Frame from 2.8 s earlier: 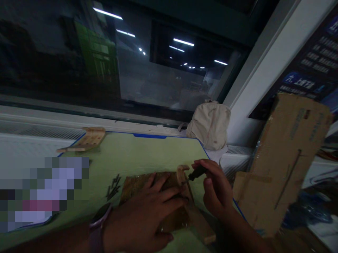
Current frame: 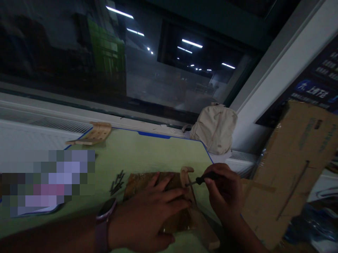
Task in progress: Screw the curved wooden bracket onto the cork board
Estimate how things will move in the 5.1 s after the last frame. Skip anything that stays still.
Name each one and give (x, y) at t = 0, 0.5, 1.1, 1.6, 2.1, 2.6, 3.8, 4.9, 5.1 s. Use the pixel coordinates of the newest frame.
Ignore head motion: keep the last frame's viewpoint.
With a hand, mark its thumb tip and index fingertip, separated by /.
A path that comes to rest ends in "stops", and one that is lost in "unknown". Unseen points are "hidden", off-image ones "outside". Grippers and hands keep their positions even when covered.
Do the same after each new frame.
right hand: (208, 178)/(213, 169) (206, 176)/(214, 168) (207, 174)/(216, 166) (209, 175)/(213, 166) (208, 178)/(210, 170) (213, 177)/(211, 168) (208, 174)/(214, 167) (209, 176)/(216, 172) (215, 180)/(207, 169)

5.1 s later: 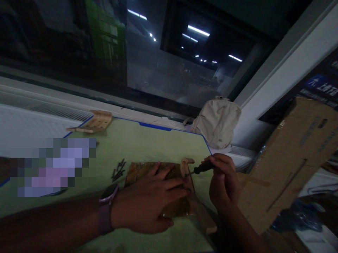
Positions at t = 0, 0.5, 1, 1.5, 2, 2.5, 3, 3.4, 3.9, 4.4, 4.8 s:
left hand: (172, 225)/(192, 195) (172, 225)/(192, 195) (171, 225)/(191, 195) (171, 226)/(191, 194) (172, 224)/(192, 195) (171, 224)/(191, 194) (168, 221)/(191, 195) stops
right hand: (216, 171)/(209, 160) (210, 172)/(211, 161) (209, 169)/(216, 161) (207, 171)/(215, 166) (207, 170)/(218, 165) (208, 168)/(218, 163) (209, 167)/(216, 161) (213, 167)/(213, 159) (213, 171)/(212, 159) (213, 171)/(215, 161) (206, 168)/(216, 162)

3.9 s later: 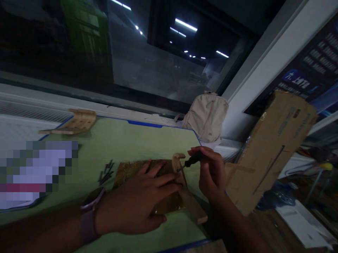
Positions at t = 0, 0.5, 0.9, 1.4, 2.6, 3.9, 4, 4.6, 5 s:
small black-handled screwdriver: (191, 162) (192, 162) (192, 163) (193, 162) (191, 160) (190, 159) (190, 162) (190, 161) (195, 156)
right hand: (202, 164)/(201, 152) (202, 164)/(204, 153) (196, 161)/(205, 155) (195, 161)/(205, 154) (195, 160)/(201, 151) (193, 160)/(199, 149) (192, 161)/(202, 151) (199, 160)/(202, 151) (196, 147)/(219, 134)

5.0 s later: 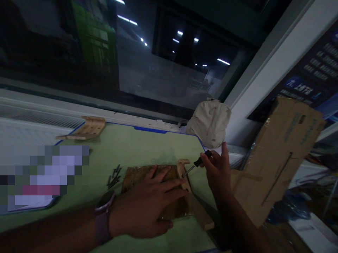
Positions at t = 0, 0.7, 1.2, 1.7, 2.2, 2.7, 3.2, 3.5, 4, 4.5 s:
small black-handled screwdriver: (199, 162) (197, 169) stops
right hand: (200, 153)/(222, 140) (205, 167)/(206, 159) (206, 166)/(206, 158) (205, 166)/(204, 159) (205, 168)/(207, 162) (202, 165)/(205, 158) (201, 166)/(204, 157) (202, 169)/(205, 158) (202, 166)/(206, 158) (205, 167)/(208, 158)

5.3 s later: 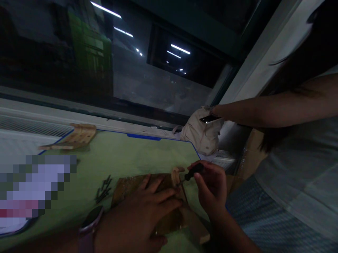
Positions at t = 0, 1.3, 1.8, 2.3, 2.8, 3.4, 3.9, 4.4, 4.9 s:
right hand: (196, 174)/(203, 167) (200, 172)/(199, 163) (195, 173)/(199, 166) (203, 171)/(198, 162) (195, 176)/(201, 163) (200, 174)/(200, 163) (197, 175)/(202, 166) (194, 175)/(199, 166) (192, 174)/(198, 164)

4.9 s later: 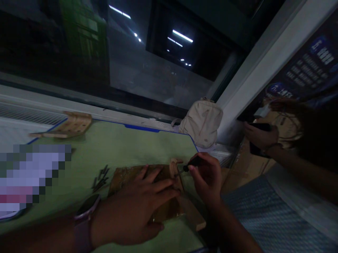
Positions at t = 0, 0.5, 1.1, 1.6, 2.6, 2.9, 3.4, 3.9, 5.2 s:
right hand: (190, 166)/(197, 156) (190, 167)/(198, 156) (192, 164)/(201, 155) (193, 165)/(203, 158) (193, 169)/(201, 158) (190, 168)/(197, 157) (195, 172)/(194, 162) (201, 163)/(200, 156) (197, 167)/(200, 161)

